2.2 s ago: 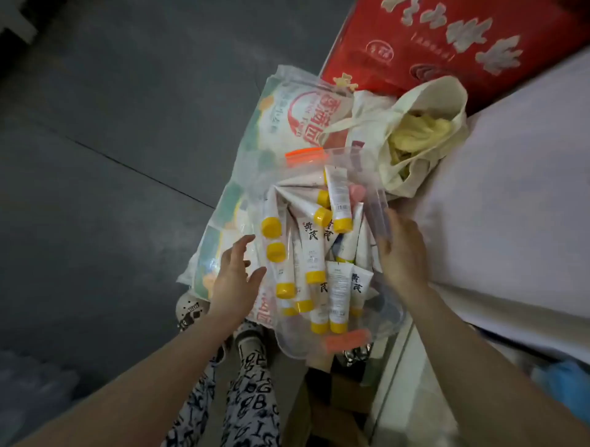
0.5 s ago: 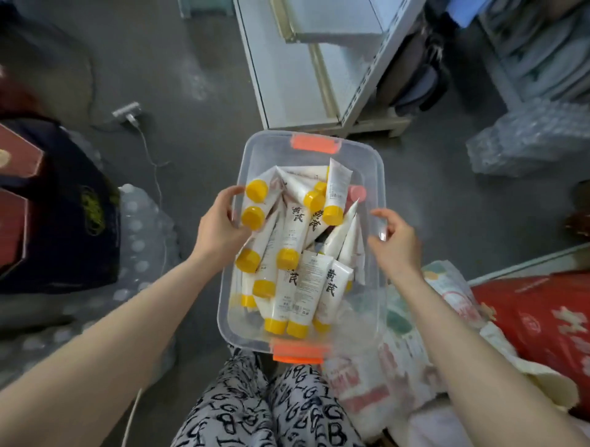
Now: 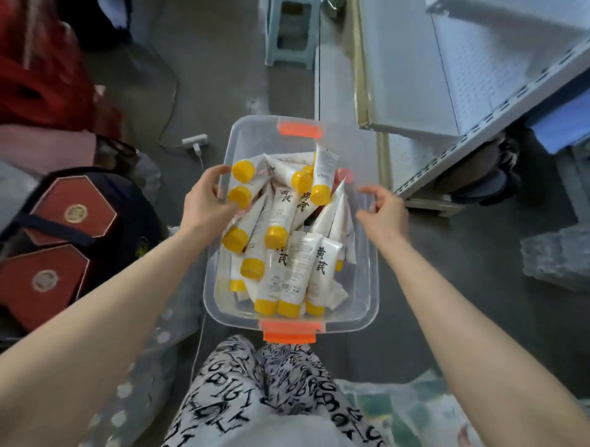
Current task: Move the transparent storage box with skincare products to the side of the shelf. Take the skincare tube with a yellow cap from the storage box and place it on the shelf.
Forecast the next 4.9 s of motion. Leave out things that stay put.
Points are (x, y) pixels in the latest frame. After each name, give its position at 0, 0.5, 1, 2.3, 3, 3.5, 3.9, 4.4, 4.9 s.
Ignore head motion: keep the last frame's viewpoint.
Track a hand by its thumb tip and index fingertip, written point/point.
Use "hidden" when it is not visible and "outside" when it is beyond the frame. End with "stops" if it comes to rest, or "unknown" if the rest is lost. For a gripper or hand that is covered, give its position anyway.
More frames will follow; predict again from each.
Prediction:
transparent storage box with orange latches: (293, 226) (265, 94) outside outside outside outside stops
white tube with yellow cap: (324, 174) (324, 174) (324, 174) (324, 174) (324, 174) (324, 174) (324, 174) outside outside
white tube with yellow cap: (289, 173) (289, 173) (289, 173) (289, 173) (289, 173) (289, 173) (289, 173) outside outside
left hand: (247, 197)/(232, 165) (221, 54)/(206, 29) outside outside outside outside outside outside outside
right hand: (364, 214)/(358, 190) (320, 75)/(316, 57) outside outside outside outside outside outside outside

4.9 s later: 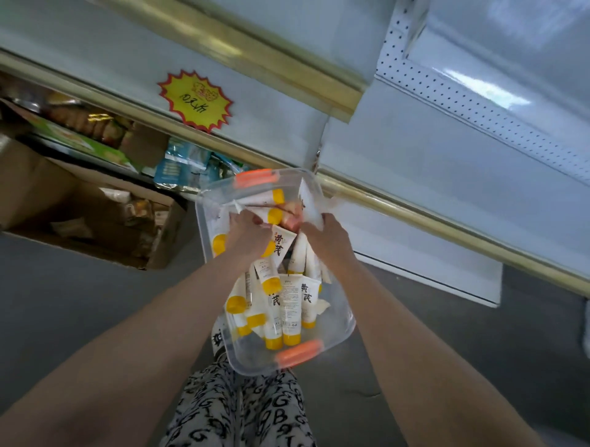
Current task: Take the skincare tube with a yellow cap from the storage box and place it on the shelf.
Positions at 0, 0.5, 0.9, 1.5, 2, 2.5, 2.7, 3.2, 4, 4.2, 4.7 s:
white tube with yellow cap: (311, 208) (407, 254) outside outside outside outside outside outside outside outside outside
white tube with yellow cap: (258, 235) (329, 235) (545, 279) outside outside outside outside outside outside outside outside
left hand: (268, 226)/(261, 220) (327, 240)/(322, 229) (528, 286)/(518, 256) outside outside outside outside outside outside outside outside
right hand: (304, 221)/(313, 220) (391, 254)/(387, 248) (583, 311)/(576, 296) outside outside outside outside outside outside outside outside

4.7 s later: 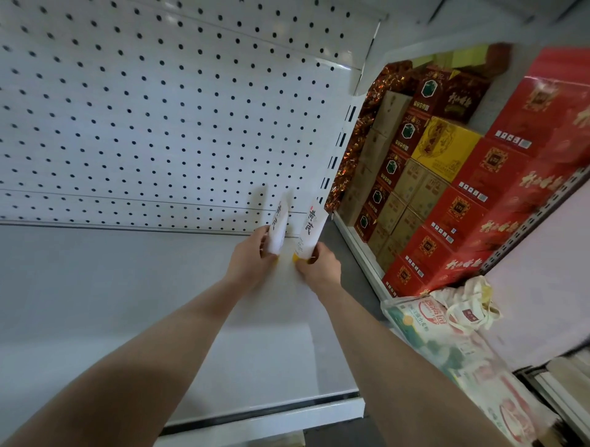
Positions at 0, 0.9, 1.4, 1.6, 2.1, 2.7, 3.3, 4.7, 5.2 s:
left hand: (274, 252)/(272, 229) (96, 283)/(98, 251) outside unknown
right hand: (298, 258)/(306, 250) (166, 276)/(166, 256) outside outside unknown

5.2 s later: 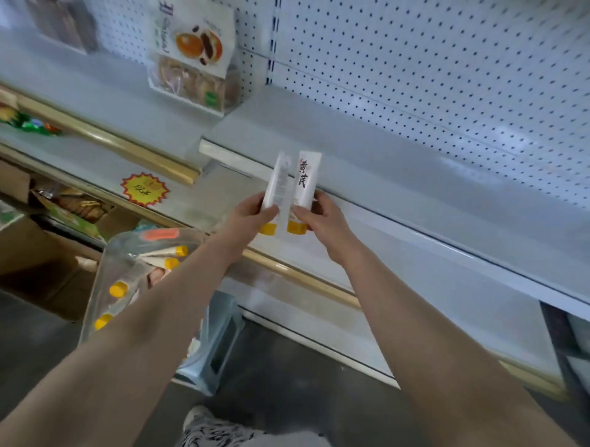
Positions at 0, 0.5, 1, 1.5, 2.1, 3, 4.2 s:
white tube with yellow cap: (303, 192) (478, 210) outside outside outside outside outside
white tube with yellow cap: (275, 194) (467, 215) (588, 225) outside outside outside outside
left hand: (276, 209)/(280, 198) (433, 228)/(431, 207) (543, 238)/(539, 215) (589, 231)/outside outside outside (547, 193)/(551, 175)
right hand: (294, 208)/(301, 194) (457, 226)/(462, 208) (570, 251)/(574, 235) outside outside outside (564, 203)/(567, 194)

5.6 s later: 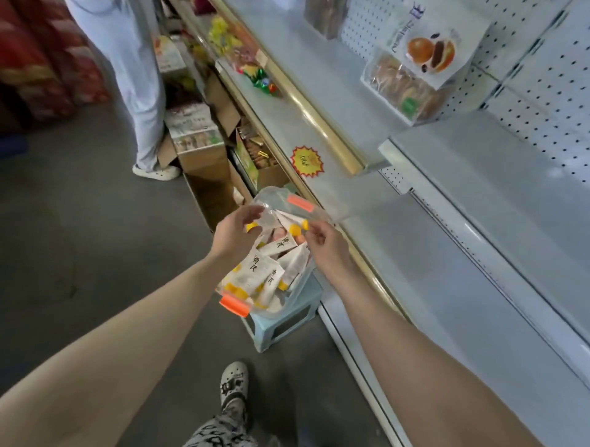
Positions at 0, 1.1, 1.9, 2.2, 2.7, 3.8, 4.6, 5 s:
white tube with yellow cap: (251, 275) (253, 270) (259, 258) (289, 242) (421, 255) outside outside outside
white tube with yellow cap: (269, 287) (265, 284) (276, 265) (309, 254) (459, 280) outside outside outside
left hand: (258, 230)/(263, 210) (253, 288)/(251, 264) (259, 259)/(261, 252) (289, 242)/(293, 235) (421, 257)/(427, 245) outside outside outside
right hand: (308, 232)/(307, 224) (267, 273)/(267, 278) (276, 255)/(280, 251) (305, 251)/(312, 244) (456, 281)/(467, 271) outside outside outside

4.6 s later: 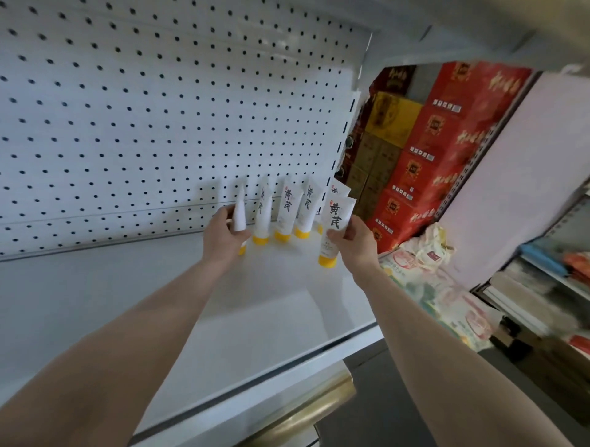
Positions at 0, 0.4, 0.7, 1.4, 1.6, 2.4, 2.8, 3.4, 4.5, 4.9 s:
white tube with yellow cap: (336, 230) (352, 226) (347, 222) (350, 222) (350, 222) (350, 222) hidden hidden hidden hidden
left hand: (250, 232)/(238, 211) (254, 230)/(237, 206) (252, 239)/(235, 213) (236, 258)/(219, 226) (218, 267)/(201, 235) outside unknown
right hand: (332, 232)/(336, 222) (349, 228)/(359, 234) (339, 234)/(349, 229) (307, 258)/(321, 244) (270, 265)/(281, 247) outside/(0, 401) unknown

